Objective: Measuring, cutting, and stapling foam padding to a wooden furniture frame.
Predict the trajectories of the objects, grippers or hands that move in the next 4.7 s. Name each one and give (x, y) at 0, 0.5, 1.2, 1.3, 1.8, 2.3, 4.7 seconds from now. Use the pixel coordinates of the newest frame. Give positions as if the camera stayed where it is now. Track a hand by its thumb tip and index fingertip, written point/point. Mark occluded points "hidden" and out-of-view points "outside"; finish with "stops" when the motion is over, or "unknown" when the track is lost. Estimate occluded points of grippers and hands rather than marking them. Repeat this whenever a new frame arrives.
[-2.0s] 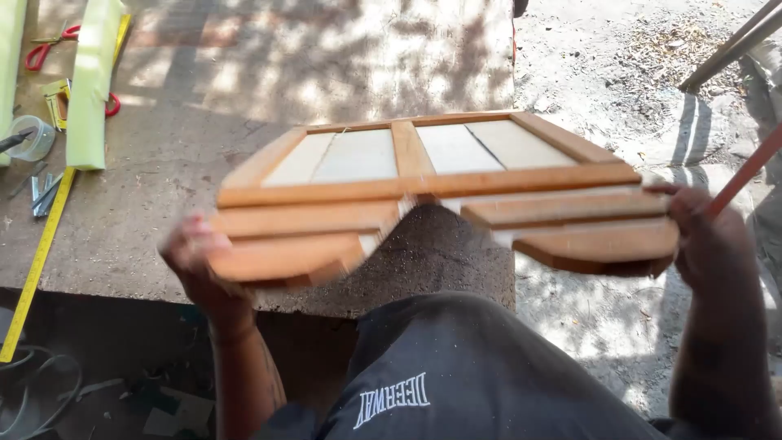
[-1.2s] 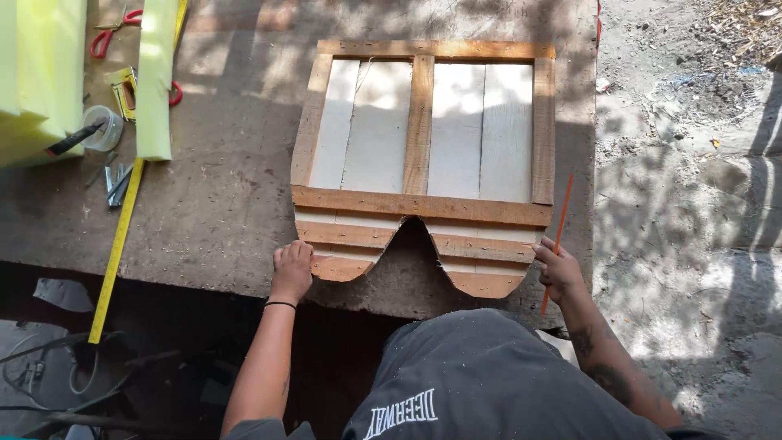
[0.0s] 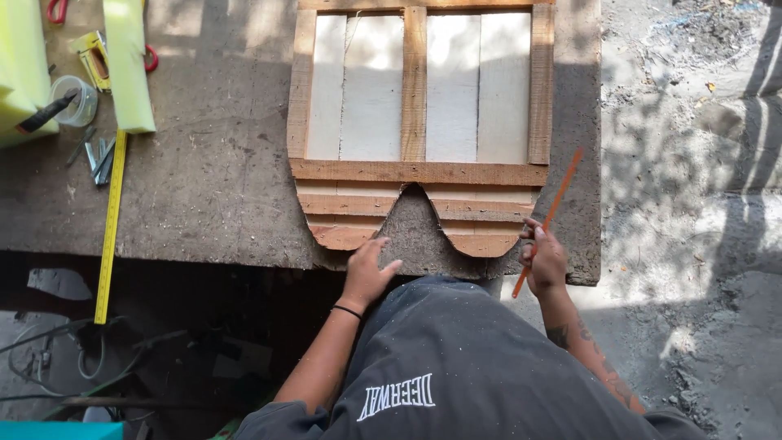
orange hacksaw blade: (547, 222) (473, 199) (236, 154) (239, 161) stops
yellow ruler: (119, 165) (119, 165) (119, 165) (119, 165) (129, 144) (110, 122) (465, 31)
left hand: (402, 262)/(391, 239) (433, 274)/(437, 274) (229, 204)/(235, 215) (223, 200)/(224, 196) (122, 235)/(115, 245) (145, 199)/(158, 204) (341, 144)/(331, 119)
right hand: (539, 230)/(527, 220) (459, 229)/(437, 212) (449, 235)/(464, 238) (445, 238)/(459, 240) (443, 239)/(456, 241) (442, 235)/(454, 236) (587, 15)/(583, 6)

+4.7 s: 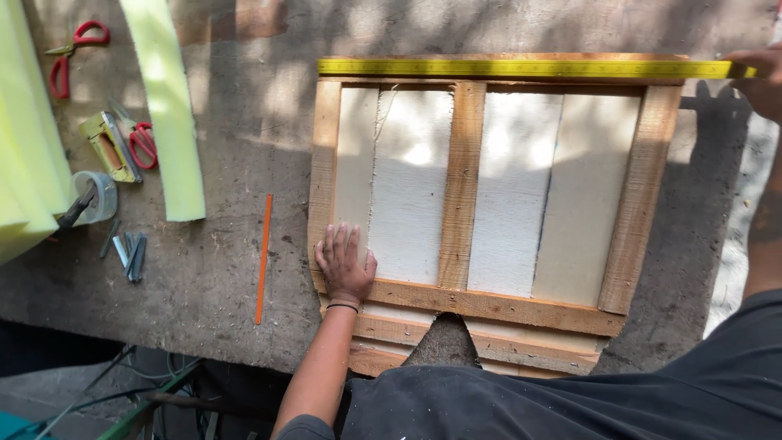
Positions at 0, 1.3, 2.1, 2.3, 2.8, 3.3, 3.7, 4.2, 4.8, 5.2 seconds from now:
yellow ruler: (532, 68) (552, 293) (563, 297) (563, 296) (566, 300) (492, 318) (181, 240) (129, 207) (78, 239) (78, 239)
left hand: (371, 255)/(357, 227) (321, 259)/(297, 255) (313, 250)/(300, 247) (314, 249)/(301, 246) (314, 254)/(302, 250) (351, 326)/(333, 323) (217, 302)/(211, 295) (183, 277)/(172, 268) outside outside
right hand: (721, 67)/(718, 54) (683, 310)/(674, 287) (663, 306)/(655, 284) (663, 306)/(655, 284) (667, 306)/(658, 285) (646, 314)/(654, 296) (384, 361)/(383, 341) (337, 350)/(350, 330) (348, 366)/(363, 349) (355, 362)/(367, 346)

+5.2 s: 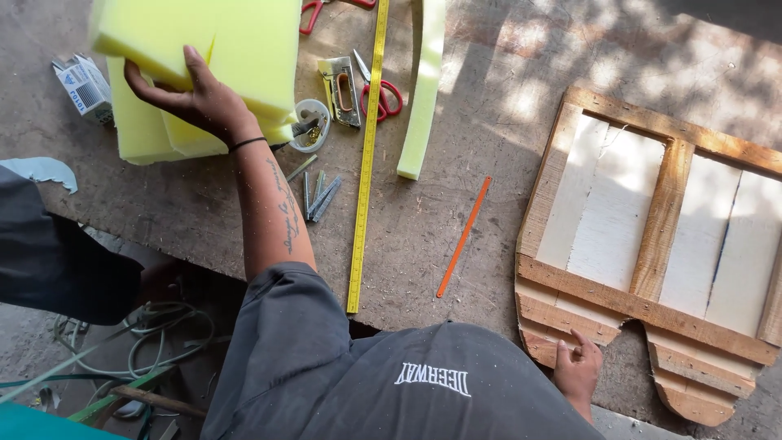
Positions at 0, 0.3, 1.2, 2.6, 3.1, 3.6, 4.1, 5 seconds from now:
yellow foam block: (198, 46) (260, 45) (397, 95) stops
pair of narrow foam pieces: (202, 134) (202, 134) (217, 68) (398, 41) stops
yellow foam slab: hidden hidden hidden (286, 26) (286, 26) (286, 26) (286, 26) (264, 43)
metal staple gun: (341, 92) (341, 92) (341, 92) (341, 92) (327, 70) (315, 59) (495, 198) (582, 303)
left hand: (185, 56)/(129, 67) (237, 57)/(188, 77) (226, 108)/(236, 120) (335, 107)/(333, 99) (302, 74)/(313, 81) (323, 66)/(305, 60) (492, 218)/(487, 196) (255, 123)/(228, 152)
right hand: (563, 342)/(571, 330) (563, 343)/(570, 332) (572, 343)/(579, 331) (583, 349)/(584, 339) (589, 352)/(590, 343) (590, 355)/(591, 346) (520, 276)/(533, 219) (587, 315)/(588, 306)

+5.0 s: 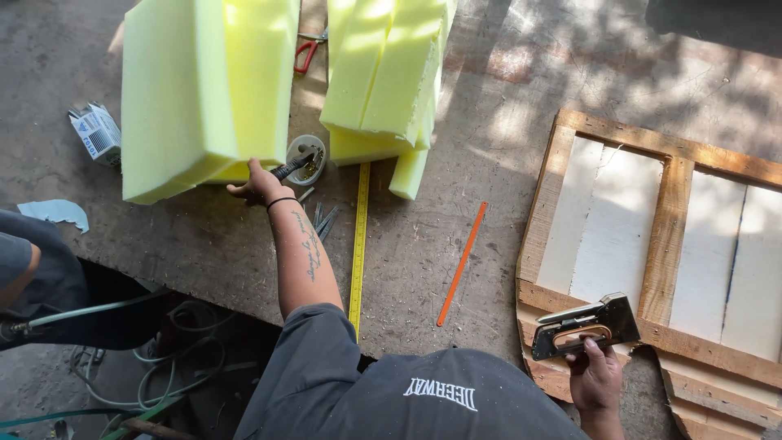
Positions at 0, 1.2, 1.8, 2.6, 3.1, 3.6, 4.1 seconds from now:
yellow foam slab: (257, 86) (255, 66) (388, 70) stops
pair of wide foam pieces: (177, 98) (177, 98) (181, 110) (186, 71) (259, 65) (420, 96) (445, 115)
metal staple gun: (584, 328) (572, 331) (574, 336) (567, 340) (542, 325) (467, 307) (462, 308)
left hand: (250, 159)/(226, 187) (272, 110)/(278, 111) (189, 175)/(194, 196) (199, 112)/(188, 111) (271, 139)/(248, 121) (409, 173)/(377, 152) (471, 194)/(431, 190)
right hand: (589, 340)/(589, 330) (577, 340)/(574, 337) (578, 344)/(577, 339) (572, 348)/(570, 344) (542, 337)/(541, 333) (473, 306)/(476, 312) (467, 307)/(469, 308)

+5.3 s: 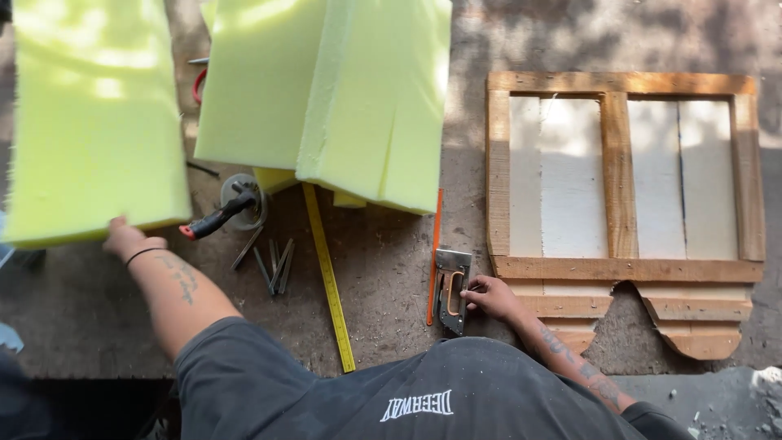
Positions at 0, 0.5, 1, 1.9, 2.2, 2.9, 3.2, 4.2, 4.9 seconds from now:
large yellow foam sheet: (98, 122) (235, 139) (439, 163) outside outside (709, 304) (700, 304) (712, 305) (697, 302)
right hand: (460, 295)/(464, 292) (476, 288)/(477, 290) (697, 279)/(681, 262) outside outside outside/(779, 308) outside/(776, 315) (716, 371)/(719, 331) (725, 357)/(704, 332)

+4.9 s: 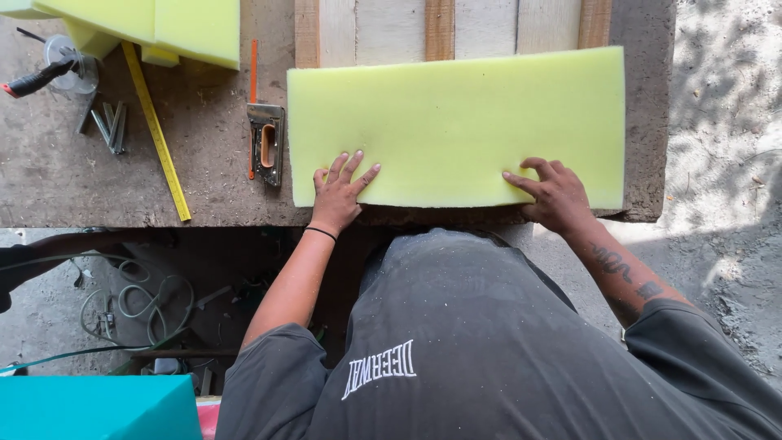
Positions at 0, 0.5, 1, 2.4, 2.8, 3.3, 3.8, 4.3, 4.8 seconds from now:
large yellow foam sheet: (457, 132) (455, 134) (452, 136) (429, 131) (436, 130) (433, 124) (423, 115) (423, 108) (420, 109)
metal staple gun: (266, 144) (266, 144) (266, 144) (268, 128) (272, 130) (254, 227) (364, 216) (347, 217) (355, 214)
left hand: (350, 204)/(379, 169) (347, 202)/(378, 167) (347, 202)/(378, 169) (285, 150)/(262, 133) (290, 151)/(251, 134) (252, 220)/(251, 225) (370, 231)/(363, 233) (351, 237)/(349, 236) (354, 233)/(355, 233)
right hand: (529, 205)/(507, 179) (532, 197)/(501, 165) (521, 203)/(492, 161) (366, 193)/(333, 198) (379, 196)/(337, 196) (378, 202)/(329, 198) (383, 206)/(329, 200) (360, 190)/(327, 200) (366, 192)/(334, 202)

